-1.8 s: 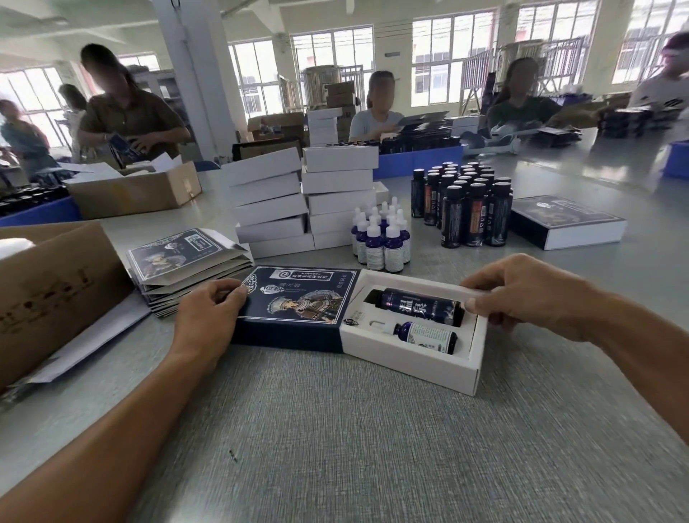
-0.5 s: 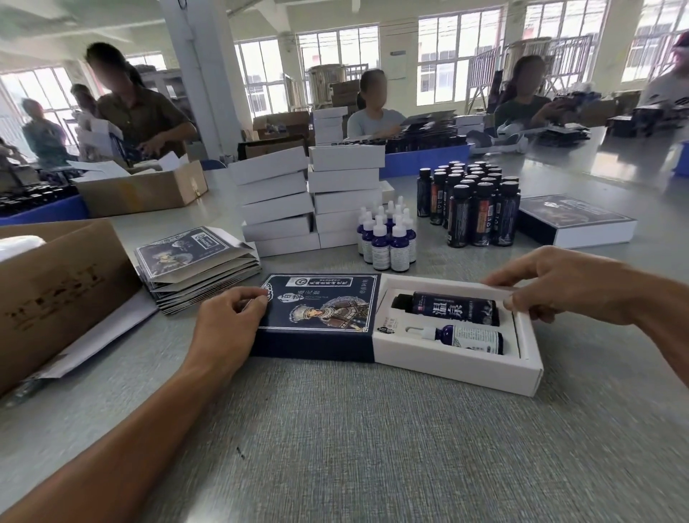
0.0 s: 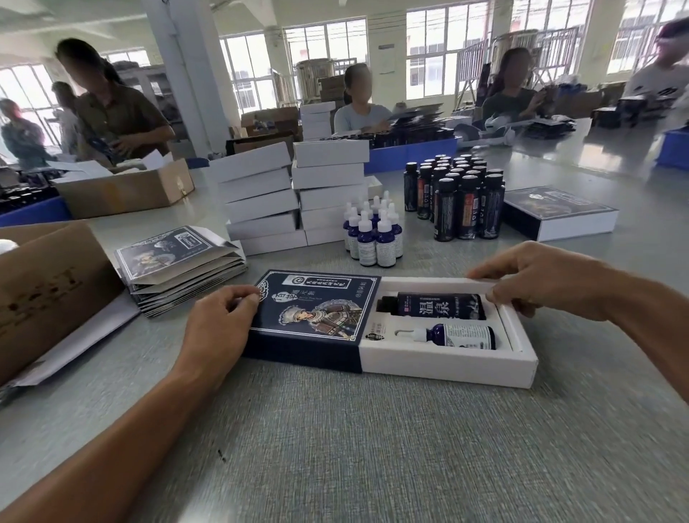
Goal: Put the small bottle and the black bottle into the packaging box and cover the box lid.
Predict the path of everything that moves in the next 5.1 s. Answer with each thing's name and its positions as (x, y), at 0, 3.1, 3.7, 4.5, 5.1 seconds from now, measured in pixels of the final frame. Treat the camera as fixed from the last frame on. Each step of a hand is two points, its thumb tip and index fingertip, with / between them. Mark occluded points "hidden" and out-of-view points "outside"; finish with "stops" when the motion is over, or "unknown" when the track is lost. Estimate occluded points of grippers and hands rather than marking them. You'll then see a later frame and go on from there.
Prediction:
dark blue printed box sleeve: (310, 316) (551, 186) stops
white box tray: (447, 332) (568, 202) stops
white box tray: (251, 162) (251, 162) (251, 162) (255, 154) (340, 319)
left hand: (254, 292)/(262, 289) (368, 335)/(368, 334) (338, 318)/(337, 287) (266, 188)/(260, 156) (284, 269)/(292, 262)
right hand: (489, 297)/(461, 289) (588, 173)/(595, 209) (401, 273)/(419, 283) (408, 270)/(417, 280) (399, 267)/(412, 265)

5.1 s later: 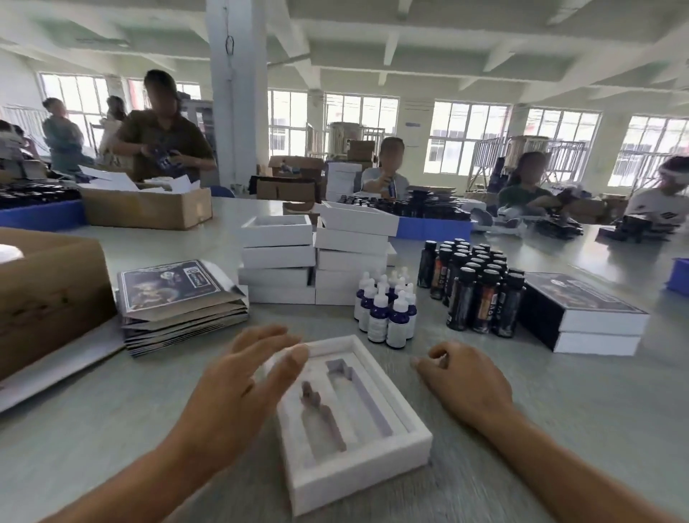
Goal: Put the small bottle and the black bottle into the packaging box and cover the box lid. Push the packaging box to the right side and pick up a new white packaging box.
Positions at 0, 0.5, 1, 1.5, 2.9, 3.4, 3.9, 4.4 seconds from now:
white box tray: (347, 415) (349, 416) (346, 424) (341, 424) (395, 392) (388, 417) (386, 411) (373, 428)
small blue dropper bottle: (397, 325) (398, 322) (351, 382) (326, 432) (377, 419) (369, 431) (370, 430) (377, 449)
tall black bottle: (509, 305) (509, 305) (509, 305) (509, 305) (509, 305) (506, 309) (511, 312) (394, 386)
left hand: (298, 349)/(306, 336) (290, 378)/(305, 380) (299, 379)/(302, 353) (292, 378)/(303, 360) (383, 402)/(395, 409) (360, 422)/(390, 395) (361, 417)/(389, 391) (370, 423)/(384, 403)
right hand: (412, 354)/(424, 354) (379, 328)/(403, 332) (333, 399)/(357, 390) (316, 425)/(318, 395) (499, 322)/(527, 319) (506, 329)/(532, 328) (494, 330)/(513, 335) (388, 394)/(397, 348)

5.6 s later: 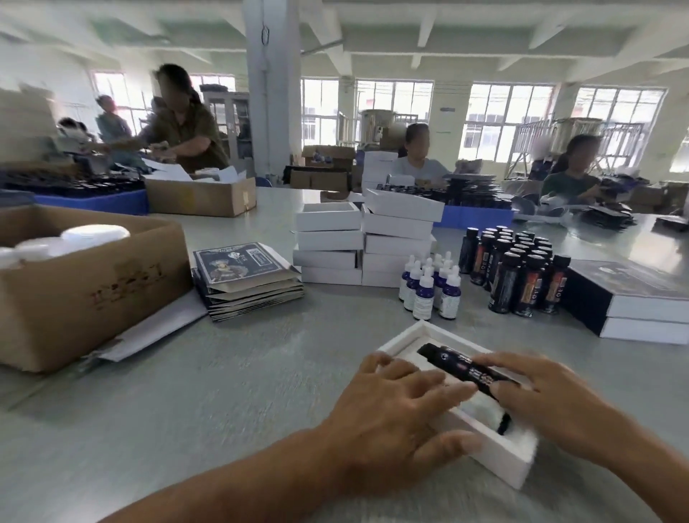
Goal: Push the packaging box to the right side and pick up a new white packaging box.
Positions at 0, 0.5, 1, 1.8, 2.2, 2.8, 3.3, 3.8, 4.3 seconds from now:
white box tray: hidden hidden hidden (502, 399) (501, 403) (506, 395) (496, 397) (521, 415) (530, 422)
small blue dropper bottle: hidden hidden hidden (504, 403) (505, 404) (505, 395) (492, 400) (508, 416) (519, 422)
tall black bottle: hidden hidden hidden (491, 369) (494, 370) (494, 365) (483, 367) (490, 378) (497, 383)
dark blue printed box sleeve: (239, 264) hidden hidden (343, 348) (337, 338) (338, 344) (336, 345) (354, 354) (357, 356)

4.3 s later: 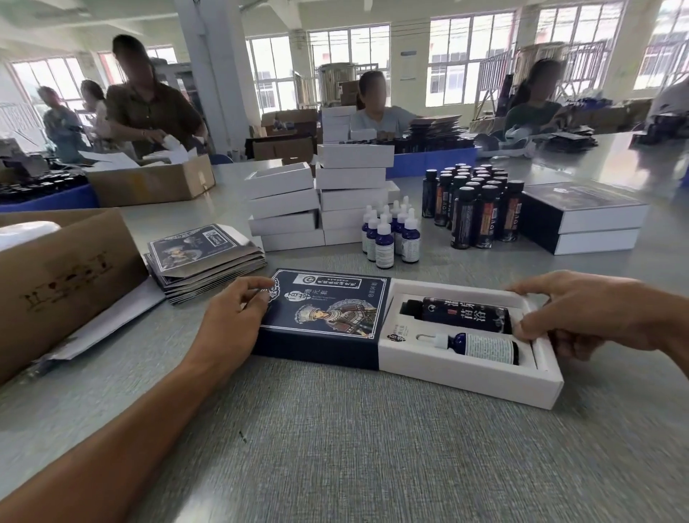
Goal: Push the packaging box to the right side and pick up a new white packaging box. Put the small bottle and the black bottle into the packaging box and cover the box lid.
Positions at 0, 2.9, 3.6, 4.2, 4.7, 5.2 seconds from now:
white box tray: (468, 340) hidden (606, 194) stops
dark blue printed box sleeve: (321, 313) hidden (578, 180) stops
white box tray: (355, 155) (355, 155) (355, 155) (355, 155) (347, 145) (378, 314)
small blue dropper bottle: (410, 239) (410, 239) (410, 237) (429, 248) (431, 246) (447, 228)

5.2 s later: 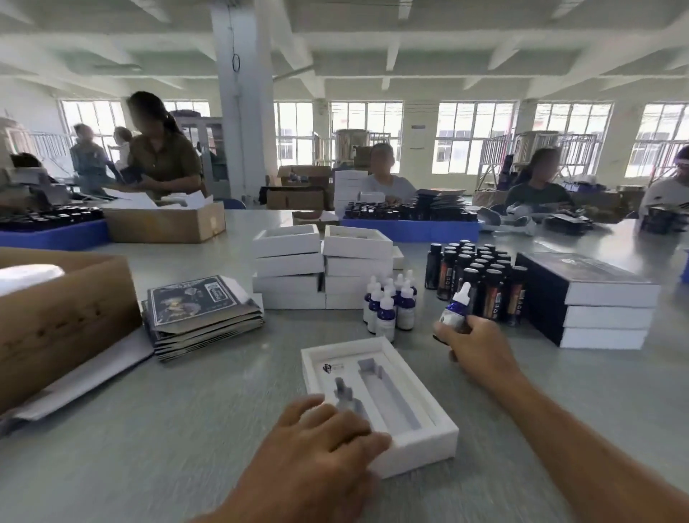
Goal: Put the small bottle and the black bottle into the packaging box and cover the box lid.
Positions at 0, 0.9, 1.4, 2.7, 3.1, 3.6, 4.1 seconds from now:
white box tray: (377, 401) (373, 413) (378, 419) (397, 415) (400, 418) (391, 421) (391, 422)
small blue dropper bottle: (453, 314) (370, 422) (364, 435) (382, 432) (398, 441) stops
tall black bottle: (515, 295) (515, 295) (515, 295) (521, 312) (431, 346) (394, 400) (404, 399)
left hand: (386, 495)/(396, 459) (326, 404)/(336, 374) (358, 448)/(381, 404) (383, 419)/(394, 400) (377, 436)/(390, 405) (380, 438)/(390, 406) (394, 479)/(401, 414)
right hand: (434, 326)/(441, 336) (346, 421)/(345, 416) (421, 355)/(419, 370) (508, 325)/(531, 331) (430, 358)/(449, 350) (383, 416)/(399, 386) (412, 415)/(407, 377)

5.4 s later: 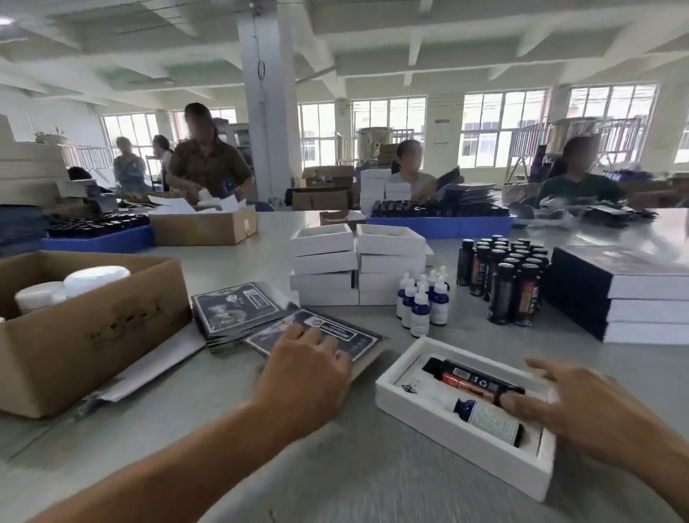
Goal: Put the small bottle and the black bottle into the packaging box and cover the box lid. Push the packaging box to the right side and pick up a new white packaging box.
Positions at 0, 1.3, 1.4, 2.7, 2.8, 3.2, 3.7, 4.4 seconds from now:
white box tray: (468, 410) (521, 414) (522, 415) (492, 397) (492, 397) (492, 397) (501, 401) (492, 401)
small blue dropper bottle: (484, 418) (538, 420) (539, 421) (512, 404) (512, 405) (513, 407) (521, 409) (507, 408)
tall black bottle: (474, 382) (504, 389) (504, 390) (500, 378) (500, 379) (499, 377) (503, 382) (489, 382)
dark blue printed box sleeve: (318, 340) (338, 395) (331, 391) (322, 389) (321, 388) (321, 387) (324, 393) (330, 392)
left hand: (346, 369)/(331, 361) (293, 372)/(292, 344) (280, 357)/(262, 335) (286, 355)/(292, 332) (286, 356)/(292, 333) (285, 351)/(290, 327) (291, 361)/(296, 332) (296, 362)/(294, 329)
right hand: (494, 402)/(514, 359) (541, 397)/(586, 437) (538, 398)/(586, 440) (554, 405)/(570, 420) (553, 407)/(572, 423) (552, 402)/(566, 413) (558, 407)/(572, 416) (548, 414)/(559, 425)

